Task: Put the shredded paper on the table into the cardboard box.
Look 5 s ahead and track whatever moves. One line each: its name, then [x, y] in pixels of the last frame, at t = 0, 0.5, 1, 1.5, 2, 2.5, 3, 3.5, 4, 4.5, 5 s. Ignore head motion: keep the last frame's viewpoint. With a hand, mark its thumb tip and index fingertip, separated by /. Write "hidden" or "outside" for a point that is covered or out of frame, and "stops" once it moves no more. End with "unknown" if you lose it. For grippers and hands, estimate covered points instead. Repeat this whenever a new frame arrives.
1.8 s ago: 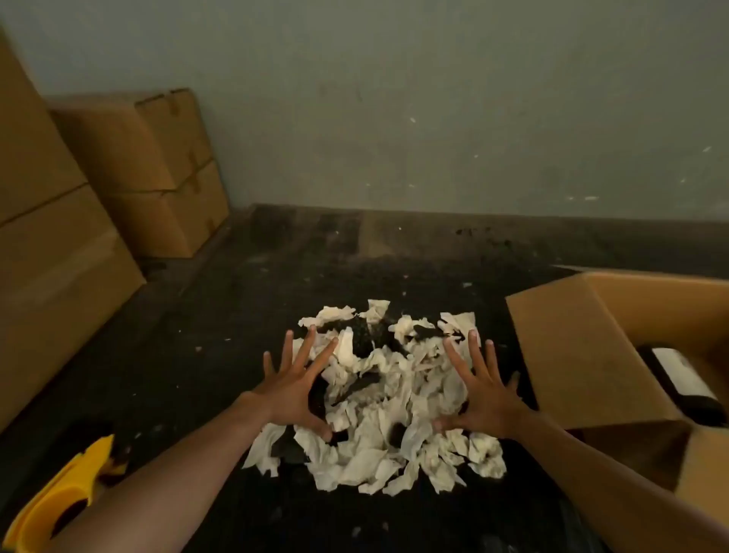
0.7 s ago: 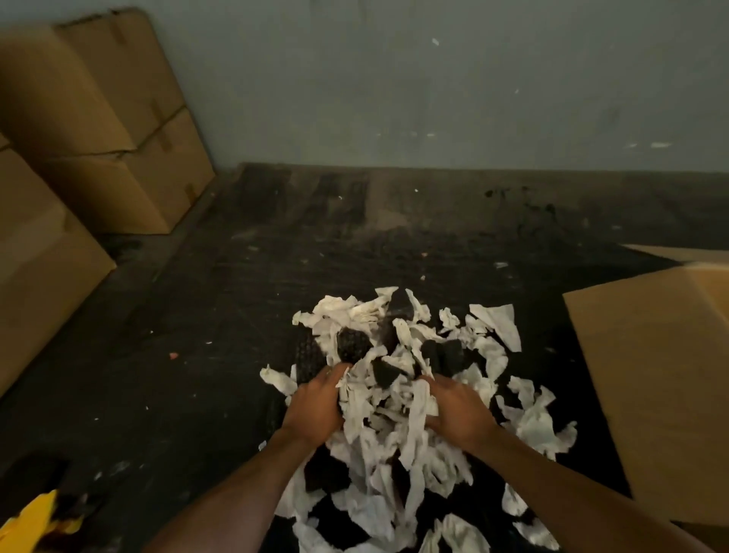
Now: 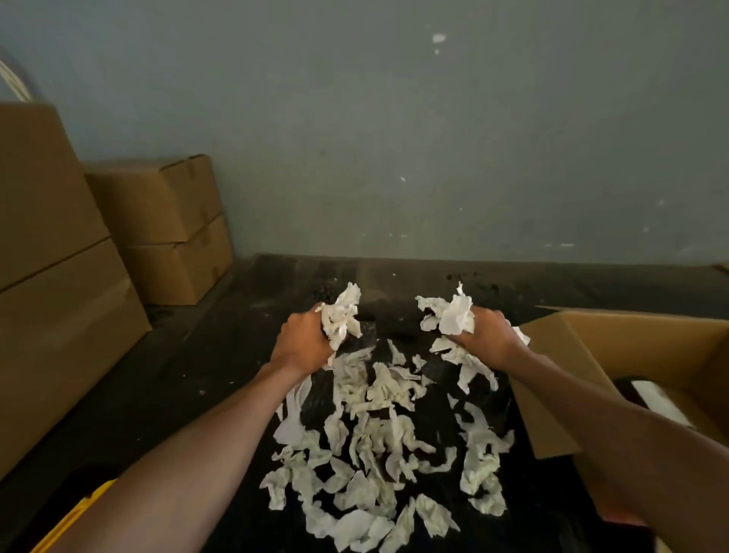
handful of white and black shredded paper: [341, 317] [456, 287] [660, 286] [650, 340] [643, 410] [626, 402] [635, 408] [627, 423] [642, 432] [647, 426] [676, 420]
handful of white and black shredded paper: [452, 319] [616, 317] outside [714, 359] [682, 408] [707, 419] outside [724, 444] outside outside outside
left hand: [349, 328]/[338, 323] [470, 302]/[450, 298] [675, 298]/[653, 300] [679, 356]/[629, 343] [651, 384]/[603, 380] [658, 419]/[622, 408] [682, 465]/[645, 468] [629, 406]/[605, 394] [639, 411]/[628, 399] [642, 426]/[636, 435] [673, 352]/[669, 352]
right hand: [443, 330]/[451, 325] [596, 313]/[605, 312] outside [696, 366]/[679, 355] [652, 382]/[635, 378] outside/[696, 408] outside/[727, 463] [689, 412]/[671, 409] [728, 432]/[703, 425] outside [706, 375]/[684, 354]

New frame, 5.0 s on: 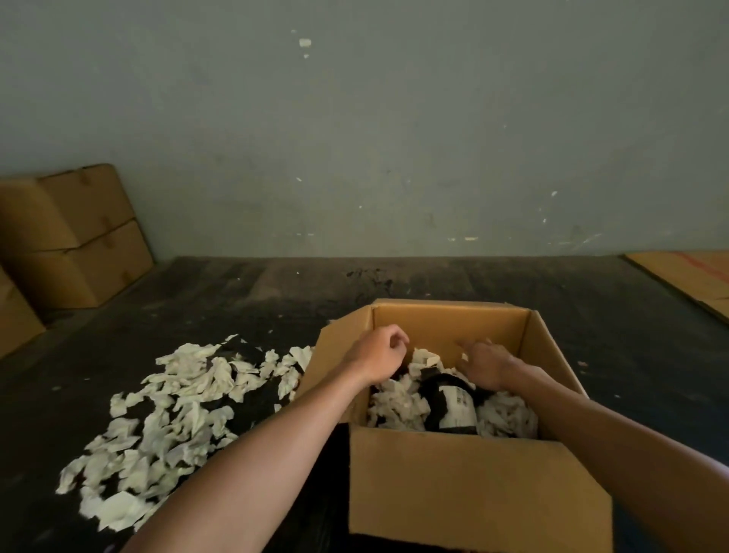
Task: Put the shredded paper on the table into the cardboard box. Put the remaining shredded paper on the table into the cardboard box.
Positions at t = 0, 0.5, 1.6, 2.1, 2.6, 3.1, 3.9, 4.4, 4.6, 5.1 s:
handful of white shredded paper: hidden hidden [105, 455] [113, 445] [151, 414] [181, 387] [138, 438] [153, 452] [150, 431] [89, 391]
handful of white shredded paper: hidden hidden [183, 422] [257, 425] [249, 382] [234, 379] [203, 409] [195, 438] [189, 428] [175, 381]
left hand: [403, 340]/[410, 339] [190, 412]/[185, 372] [122, 505]/[110, 467] [105, 448]/[88, 431] [143, 389]/[131, 373] [186, 331]/[198, 340] [142, 470]/[156, 423] [147, 465]/[147, 446] [143, 442]/[137, 443] [77, 407]/[74, 409]
right hand: [455, 361]/[457, 342] [251, 403]/[268, 352] [129, 505]/[171, 440] [270, 404]/[295, 390] [262, 350]/[281, 344] [221, 329]/[235, 340] [160, 464]/[172, 418] [181, 447]/[202, 439] [191, 431]/[202, 422] [178, 386]/[191, 383]

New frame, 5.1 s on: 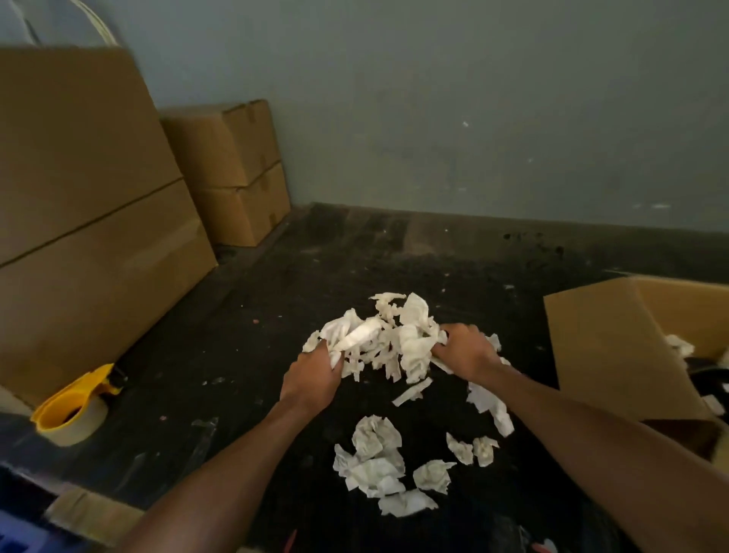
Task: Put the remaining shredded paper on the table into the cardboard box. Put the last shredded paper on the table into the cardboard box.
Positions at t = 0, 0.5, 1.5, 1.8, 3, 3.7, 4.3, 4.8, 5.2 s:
handful of white shredded paper: [345, 335] [331, 334] outside outside outside [706, 408] [713, 389] outside hidden
handful of white shredded paper: [419, 336] [495, 332] outside outside outside outside outside outside hidden
left hand: [342, 350]/[329, 351] [335, 348]/[326, 355] outside outside/[715, 315] outside outside/[688, 366] outside/[698, 411] outside [563, 370]/[529, 334]
right hand: [429, 343]/[433, 340] [495, 331]/[511, 323] outside outside outside outside outside outside [610, 387]/[597, 336]

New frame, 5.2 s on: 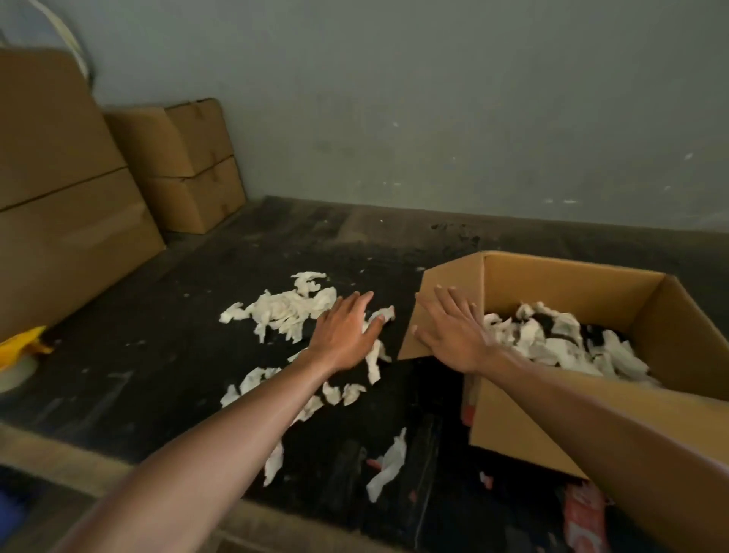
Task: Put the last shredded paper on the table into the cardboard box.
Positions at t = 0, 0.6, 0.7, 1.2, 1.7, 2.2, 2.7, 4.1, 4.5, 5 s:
handful of white shredded paper: [256, 385] [256, 385] [256, 385] [287, 358] [291, 374] [291, 374] [286, 326] [287, 347] [283, 345] [294, 354]
handful of white shredded paper: [377, 342] [377, 342] [377, 342] [377, 342] [363, 330] [366, 320] [321, 325] [318, 321] [316, 304] [327, 329]
left hand: [381, 315]/[369, 290] [266, 488]/[232, 407] [274, 475]/[243, 397] [279, 387]/[276, 351] [254, 345]/[237, 321] [236, 313]/[217, 298] [251, 310]/[255, 295] [266, 384]/[286, 319] [283, 351]/[283, 306] [288, 342]/[284, 327]
right hand: [412, 327]/[416, 291] [352, 497]/[379, 429] [347, 486]/[373, 424] [300, 374]/[309, 353] [354, 334]/[369, 323] [359, 306]/[379, 296] [320, 314]/[315, 316] [300, 361]/[305, 304] [292, 342]/[289, 310] [302, 329]/[310, 332]

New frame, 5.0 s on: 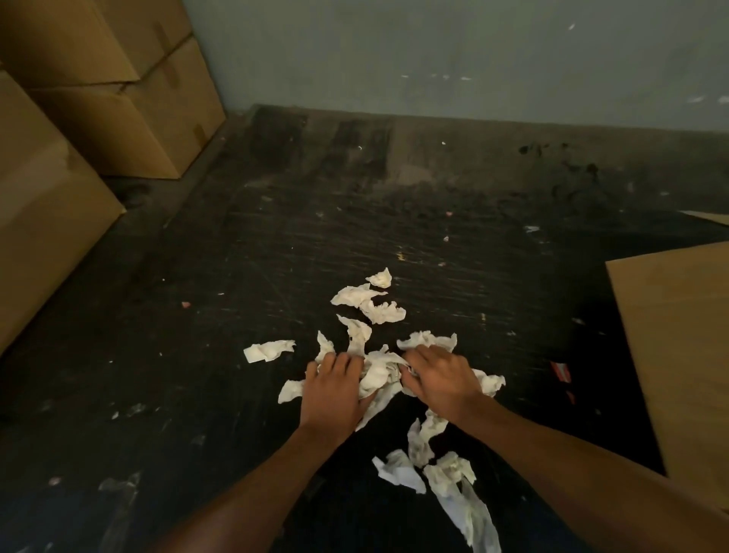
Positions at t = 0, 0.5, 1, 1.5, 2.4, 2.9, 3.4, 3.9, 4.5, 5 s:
handful of white shredded paper: [364, 372] [348, 343] [306, 350] [644, 317] outside outside [722, 380] [725, 377] [679, 367] [713, 373]
handful of white shredded paper: [431, 353] [450, 323] [588, 278] outside outside outside outside outside outside outside
left hand: [377, 385]/[360, 355] [354, 360]/[342, 357] [320, 380]/[299, 384] outside/[636, 343] outside outside outside outside outside outside
right hand: [403, 368]/[407, 362] [451, 341]/[449, 353] [587, 285]/[575, 309] outside outside outside outside outside outside outside

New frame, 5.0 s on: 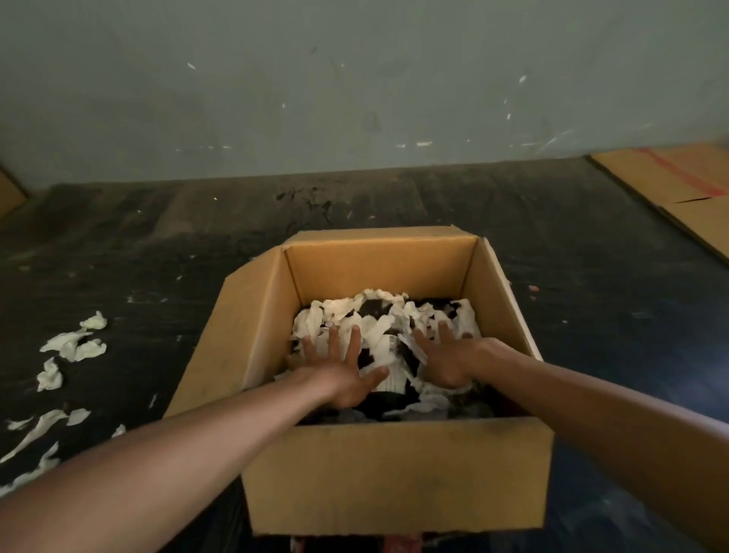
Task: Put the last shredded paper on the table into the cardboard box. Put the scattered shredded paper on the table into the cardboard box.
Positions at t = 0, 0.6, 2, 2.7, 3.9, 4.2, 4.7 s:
small wad of white paper scraps: hidden hidden [71, 351] [71, 351] [52, 457] [81, 474] [70, 486]
small wad of white paper scraps: [65, 479] [65, 479] [65, 479] outside [86, 456] [105, 468] [91, 518]
left hand: [384, 369]/[353, 328] [361, 398]/[353, 357] outside outside [5, 514]/[21, 417] [22, 490]/[44, 447] outside/[18, 482]
right hand: [420, 371]/[416, 325] [413, 389]/[427, 377] outside/[44, 495] outside [24, 508]/[55, 427] [52, 487]/[70, 468] [29, 527]/[61, 519]

